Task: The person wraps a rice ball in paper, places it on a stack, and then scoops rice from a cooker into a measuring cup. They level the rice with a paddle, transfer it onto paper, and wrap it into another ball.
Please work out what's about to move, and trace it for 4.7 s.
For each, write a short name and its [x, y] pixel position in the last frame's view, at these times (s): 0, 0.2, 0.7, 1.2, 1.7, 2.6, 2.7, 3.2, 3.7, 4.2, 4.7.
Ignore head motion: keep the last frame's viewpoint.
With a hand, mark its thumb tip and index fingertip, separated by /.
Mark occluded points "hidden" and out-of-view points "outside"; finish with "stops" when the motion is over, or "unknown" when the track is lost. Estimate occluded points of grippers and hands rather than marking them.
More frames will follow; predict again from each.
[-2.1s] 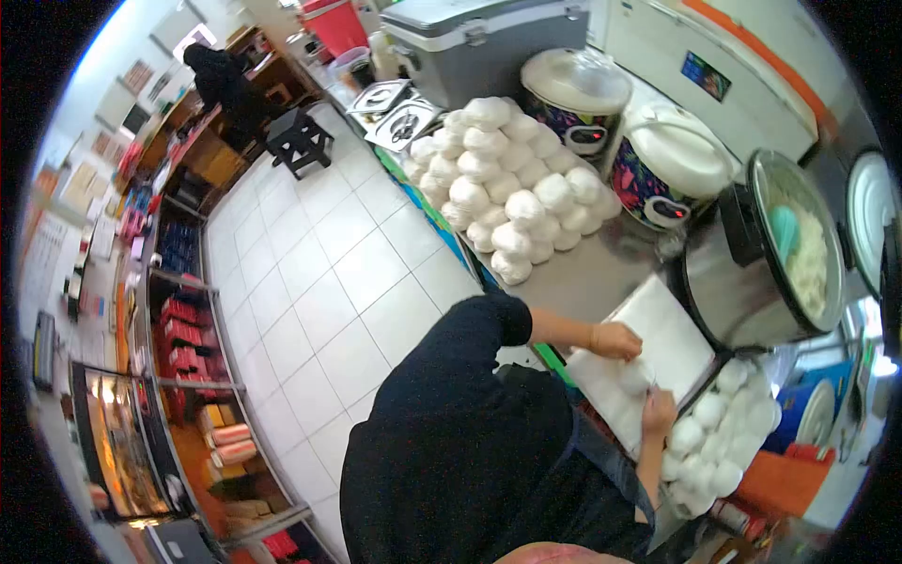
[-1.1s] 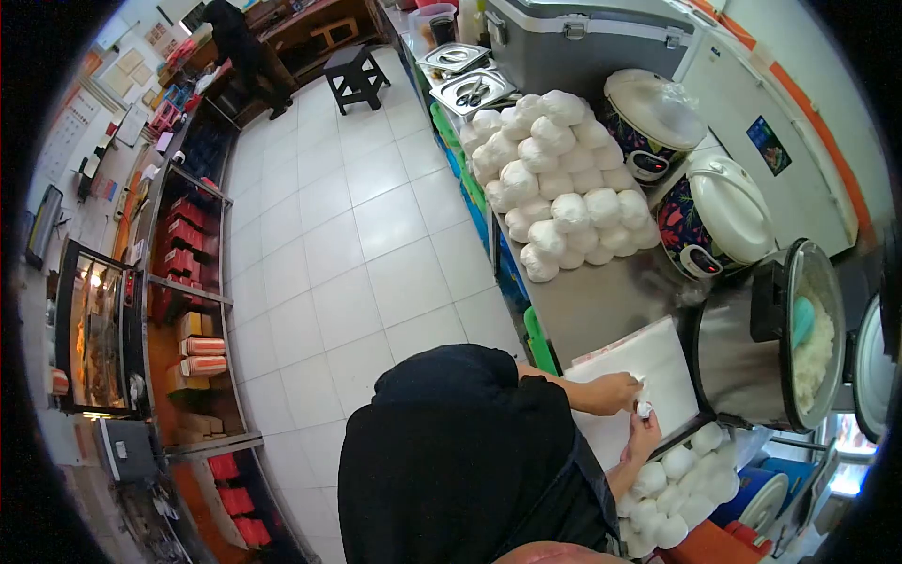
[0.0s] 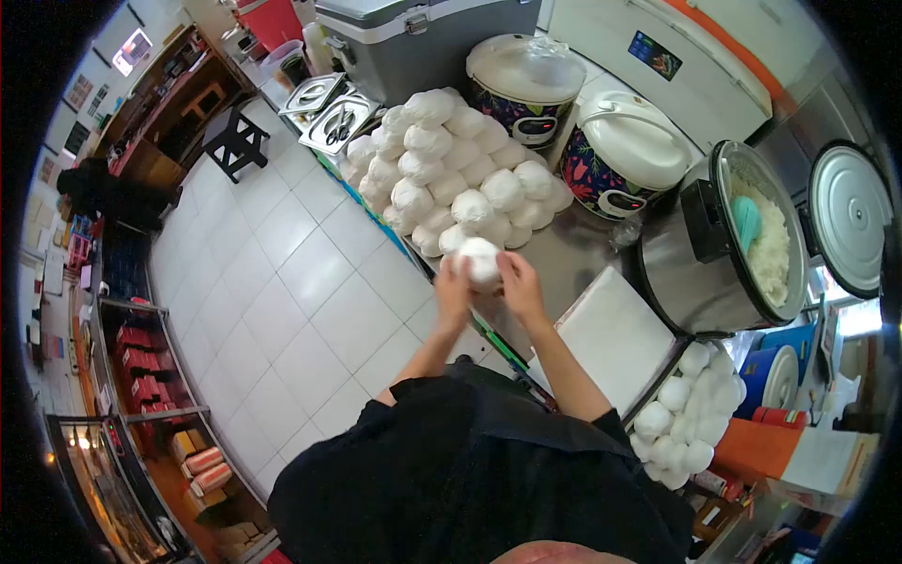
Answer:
paper-wrapped rice ball: [478, 262] [426, 241] [451, 229] [451, 214] stops
teal measuring cup: [746, 219] [746, 219] [746, 219] [746, 219] [746, 221] [757, 192] [743, 179] [727, 232] [762, 259] [800, 240] [796, 236]
white rice paddle: hidden hidden hidden hidden [727, 187] [749, 190] [763, 166] [603, 95] [737, 169] [800, 241] [798, 243]
left hand: [467, 256]/[467, 252] [412, 228]/[416, 224] [432, 215]/[431, 213] [443, 213]/[420, 209] [462, 209]/[416, 204] [738, 165]/[736, 155] [745, 136]/[740, 127] [597, 135]/[589, 140] [724, 186]/[728, 192] [793, 240]/[781, 255] [792, 238]/[787, 254]
right hand: [499, 256]/[502, 253] [456, 218]/[466, 197] [471, 216]/[460, 199] [482, 225]/[482, 184] [757, 230]/[764, 228] [786, 209]/[784, 197] [771, 197]/[770, 186] [747, 234]/[746, 227] [785, 271]/[781, 276] [805, 254]/[796, 260] [805, 260]/[804, 260]

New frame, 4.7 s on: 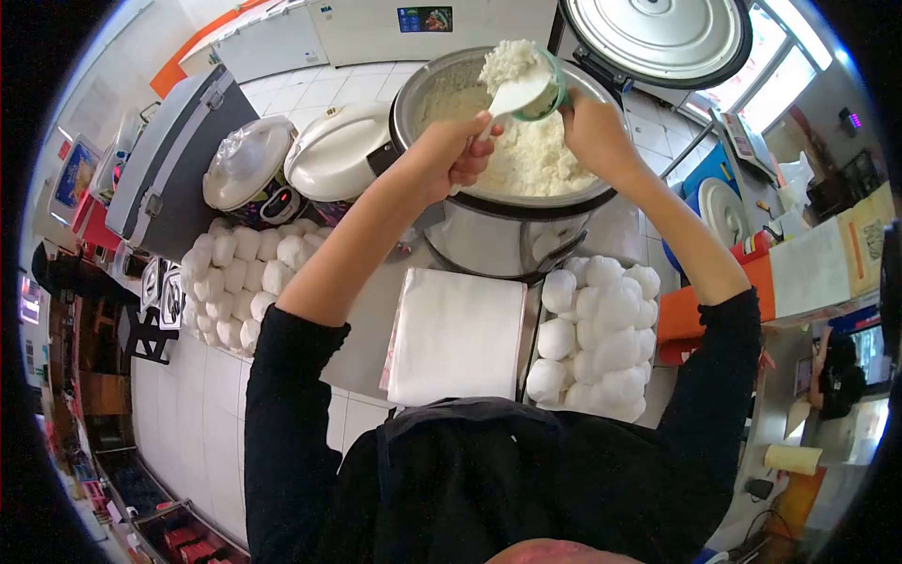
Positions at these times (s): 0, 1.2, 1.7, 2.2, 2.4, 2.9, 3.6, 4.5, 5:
white rice ball: hidden hidden hidden [452, 354] [452, 354] [452, 354] [452, 354] [452, 358] [452, 373]
white wrapping paper sheet: [458, 337] [458, 337] [458, 337] [458, 337] [458, 337] [455, 342] [454, 358] [456, 360] [451, 377]

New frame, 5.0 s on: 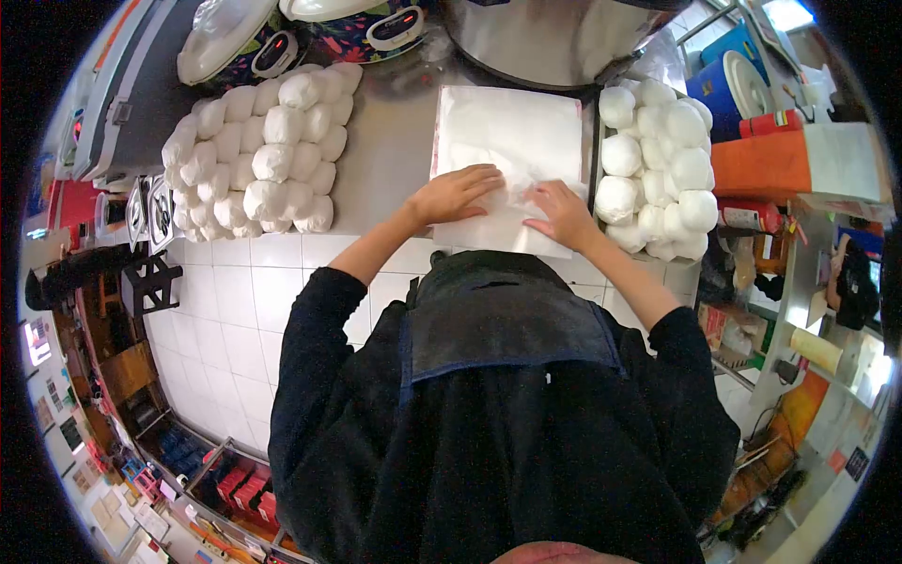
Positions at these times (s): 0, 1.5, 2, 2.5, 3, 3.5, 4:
white rice ball: [513, 192] [503, 184] [501, 162] [484, 158] [415, 117] [248, 110] [265, 98]
white wrapping paper sheet: [507, 202] [503, 184] [502, 162] [484, 158] [419, 116] [256, 107] hidden
left hand: [488, 199]/[505, 178] [480, 198]/[487, 182] [500, 162]/[494, 155] [487, 158]/[461, 138] [384, 127]/[377, 106] [273, 305]/[266, 301] [232, 124]/[222, 118]
right hand: [532, 213]/[531, 192] [530, 198]/[531, 176] [517, 163]/[515, 165] [495, 158]/[496, 149] [418, 100]/[433, 85] [238, 101]/[257, 84] outside

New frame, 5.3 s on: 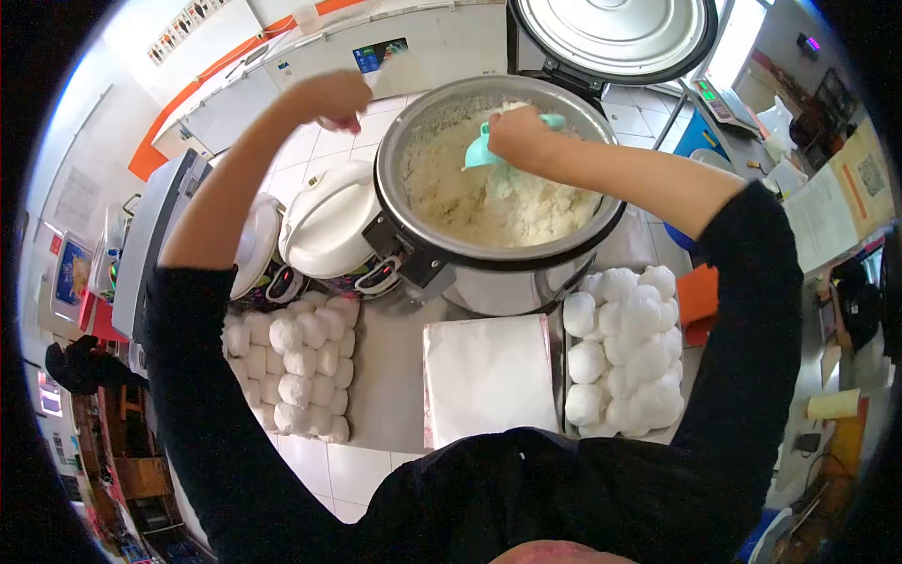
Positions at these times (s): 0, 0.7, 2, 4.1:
teal measuring cup: [488, 149] [493, 212] [531, 122] hidden
white rice paddle: hidden [207, 303] [504, 161] hidden
white rice ball: hidden hidden [499, 94] [485, 409]
left hand: [353, 119]/[358, 116] [207, 342]/[230, 340] [487, 184]/[492, 206] unknown
right hand: [517, 137]/[518, 135] [519, 201]/[522, 194] [550, 149]/[548, 134] unknown

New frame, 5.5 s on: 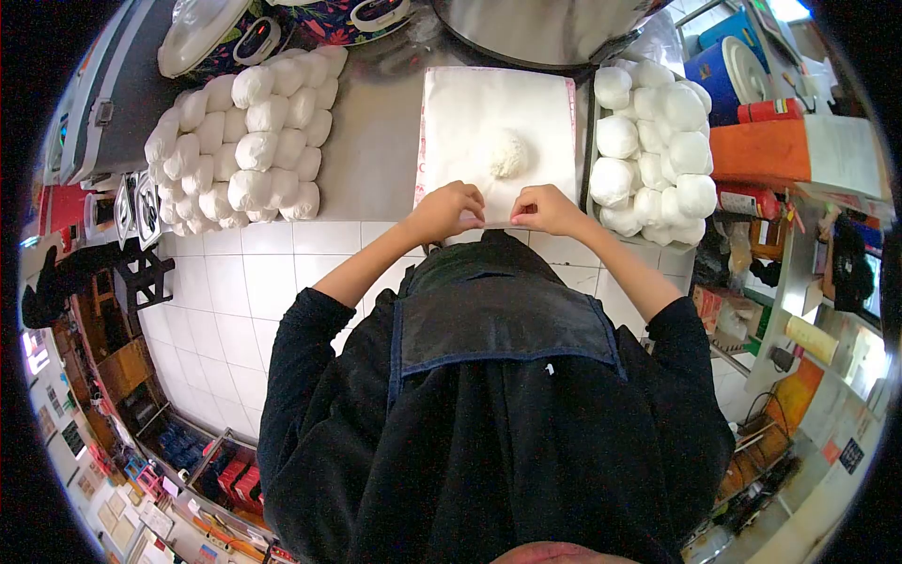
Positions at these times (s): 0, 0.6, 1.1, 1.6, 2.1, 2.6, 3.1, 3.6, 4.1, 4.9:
white rice ball: [502, 154] [502, 154] [502, 154] [495, 147] [493, 163] [502, 172] [501, 171] [501, 178] [497, 175] [464, 179]
white wrapping paper sheet: [499, 147] [500, 146] [501, 162] [497, 161] [500, 182] [498, 183] [498, 171] [498, 173] [493, 170] [476, 173]
left hand: [479, 224]/[479, 215] [483, 211]/[485, 191] [498, 228]/[519, 201] [516, 208]/[524, 169] [496, 182]/[505, 158] [463, 189]/[471, 174] [468, 157]/[479, 128] [468, 185]/[477, 173] [484, 162]/[471, 167] [471, 159]/[460, 151]
right hand: [517, 220]/[518, 215] [522, 215]/[516, 198] [532, 177]/[533, 175] [507, 114]/[509, 99] [512, 165]/[502, 158] [537, 195]/[529, 180] [531, 153]/[530, 138] [530, 185]/[527, 172] [511, 168]/[512, 168] [469, 187]/[472, 158]

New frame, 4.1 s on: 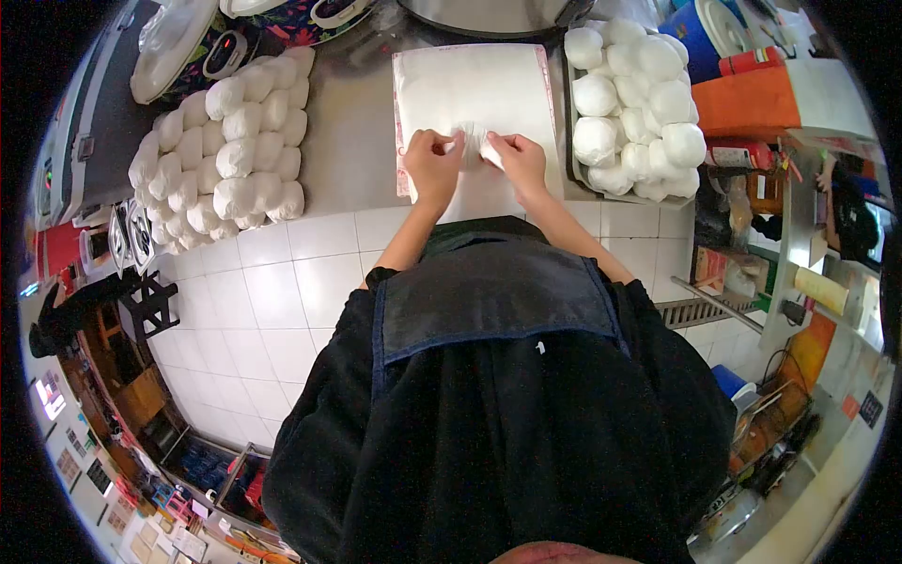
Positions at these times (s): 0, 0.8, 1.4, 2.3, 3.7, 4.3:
white rice paddle: hidden hidden hidden outside [121, 83] hidden
white rice ball: [474, 145] [441, 153] [216, 148] hidden [176, 63] [176, 63]
white wrapping paper sheet: [474, 145] [448, 152] [230, 139] hidden hidden hidden
left hand: [460, 135]/[447, 142] [448, 135]/[436, 129] [214, 193]/[176, 202] unknown
right hand: [489, 139]/[491, 139] [449, 163]/[448, 133] [215, 129]/[232, 113] outside outside outside

